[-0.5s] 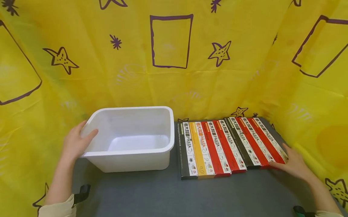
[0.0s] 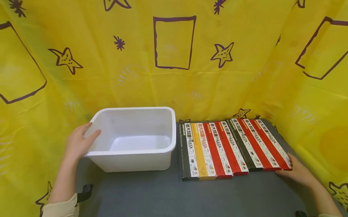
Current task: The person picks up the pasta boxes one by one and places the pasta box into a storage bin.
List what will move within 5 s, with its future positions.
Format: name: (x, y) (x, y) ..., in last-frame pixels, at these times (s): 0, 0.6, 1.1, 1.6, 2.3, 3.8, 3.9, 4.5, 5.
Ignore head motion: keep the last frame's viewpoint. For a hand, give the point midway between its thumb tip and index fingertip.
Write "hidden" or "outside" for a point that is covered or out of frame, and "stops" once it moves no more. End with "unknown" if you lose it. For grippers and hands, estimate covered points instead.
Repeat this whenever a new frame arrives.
red and white pasta box: (270, 143) (274, 141) (276, 135) (260, 119) (207, 115) (147, 123) (145, 126) (143, 129) (144, 141)
right hand: (283, 162) (286, 157) (293, 147) (277, 134) (233, 124) (158, 112) (155, 114) (149, 113) (153, 110)

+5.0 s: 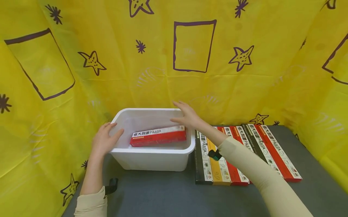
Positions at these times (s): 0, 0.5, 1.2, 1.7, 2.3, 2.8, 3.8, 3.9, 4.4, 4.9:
right hand: (169, 111) (183, 113) (214, 127) (232, 136) (248, 143) (263, 149) (284, 164) (285, 166) (285, 170) (286, 171)

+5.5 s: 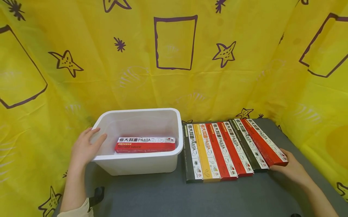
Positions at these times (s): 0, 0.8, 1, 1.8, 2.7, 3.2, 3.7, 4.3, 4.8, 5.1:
red and white pasta box: (264, 142) (266, 137) (267, 137) (267, 129) (233, 121) (200, 128) (181, 137) (168, 140) (167, 141) (161, 140)
right hand: (276, 157) (278, 144) (278, 142) (290, 134) (269, 126) (238, 124) (210, 123) (182, 127) (179, 125) (172, 125)

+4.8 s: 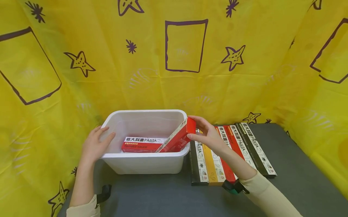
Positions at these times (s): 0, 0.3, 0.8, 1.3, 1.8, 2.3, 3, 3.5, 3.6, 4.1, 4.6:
red and white pasta box: (174, 141) (168, 140) (161, 139) (159, 145) (156, 152) stops
right hand: (187, 126) (179, 126) (167, 126) (165, 130) (181, 131) (202, 135) (235, 146) (252, 150) (254, 151) (259, 157) (259, 159)

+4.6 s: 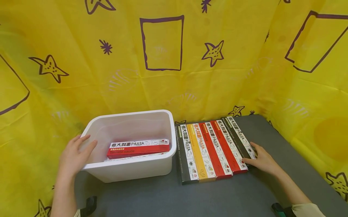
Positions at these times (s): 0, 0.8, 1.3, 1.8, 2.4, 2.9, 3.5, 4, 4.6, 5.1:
black and white pasta box: (240, 140) (239, 139) (238, 139) (238, 138) (237, 137) (239, 137) (241, 134) (236, 128) (219, 125) (205, 121)
right hand: (246, 152) (247, 152) (247, 152) (248, 154) (248, 154) (250, 151) (253, 147) (250, 142) (236, 140) (228, 137)

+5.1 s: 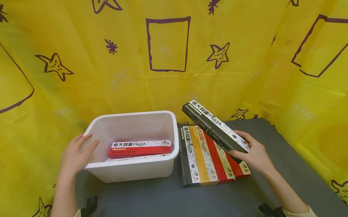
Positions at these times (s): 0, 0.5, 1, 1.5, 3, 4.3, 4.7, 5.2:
black and white pasta box: (215, 128) (202, 126) (183, 125) (165, 129) (138, 140) (139, 146) stops
right hand: (231, 140) (221, 137) (202, 135) (184, 132) (148, 131) (225, 150) (235, 154) (238, 160)

